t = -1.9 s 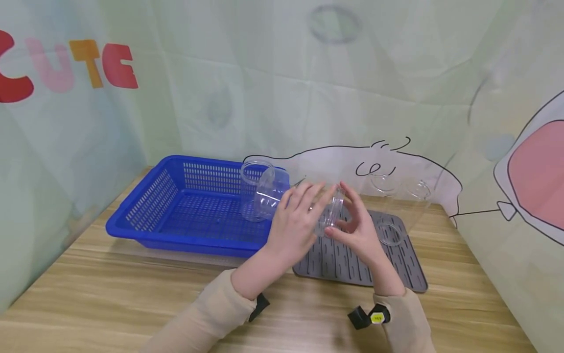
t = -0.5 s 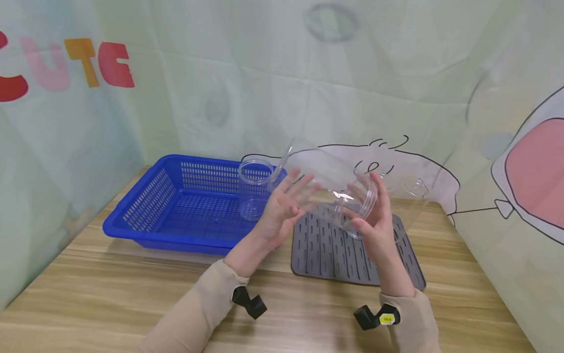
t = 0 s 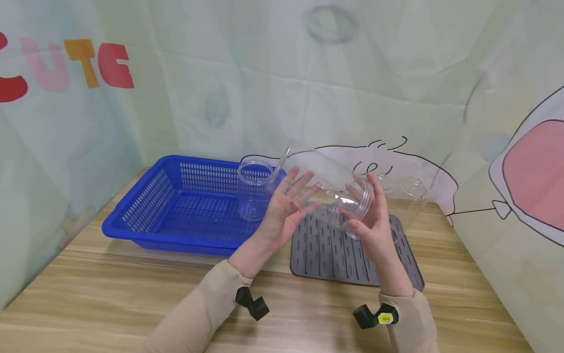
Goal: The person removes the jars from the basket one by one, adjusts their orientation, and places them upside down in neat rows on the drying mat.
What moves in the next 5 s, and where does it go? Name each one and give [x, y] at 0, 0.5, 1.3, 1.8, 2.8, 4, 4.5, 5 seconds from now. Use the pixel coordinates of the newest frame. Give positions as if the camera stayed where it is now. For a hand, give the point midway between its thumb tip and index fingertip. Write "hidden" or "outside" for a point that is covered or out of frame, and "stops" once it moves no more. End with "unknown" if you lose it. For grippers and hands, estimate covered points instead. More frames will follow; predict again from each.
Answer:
clear plastic jar: [323, 183] [318, 172] [335, 179] [332, 189] [330, 199] [329, 203] stops
left hand: [289, 180] [294, 168] [319, 173] [319, 182] [318, 192] [310, 196] [314, 174] [272, 138]
right hand: [347, 192] [376, 187] [439, 204] [419, 229] [399, 244] stops

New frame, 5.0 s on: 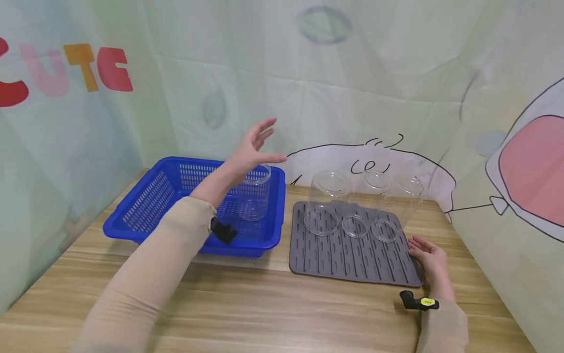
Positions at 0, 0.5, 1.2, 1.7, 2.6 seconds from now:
clear plastic jar: [253, 191] [253, 191] [253, 190] [253, 190] [247, 165]
left hand: [270, 138] [231, 147] [241, 177] [244, 181] [239, 156]

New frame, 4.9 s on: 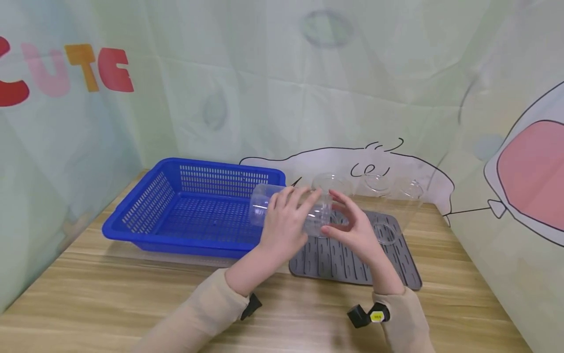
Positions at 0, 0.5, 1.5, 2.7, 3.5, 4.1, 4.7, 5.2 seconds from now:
clear plastic jar: [291, 209] [306, 204] [322, 188] [344, 186] [386, 227] [394, 240] [397, 241] [403, 244]
left hand: [300, 209] [307, 208] [282, 186] [315, 182] [370, 219] [382, 230] [385, 231] [388, 232]
right hand: [315, 208] [328, 202] [346, 192] [394, 188] [421, 223] [399, 244] [401, 249] [397, 247]

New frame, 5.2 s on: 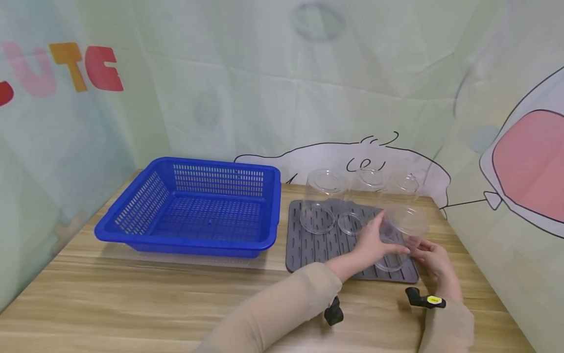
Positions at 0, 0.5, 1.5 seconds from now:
left hand: [384, 227] [387, 226] [373, 216]
right hand: [393, 242] [394, 243] [405, 234]

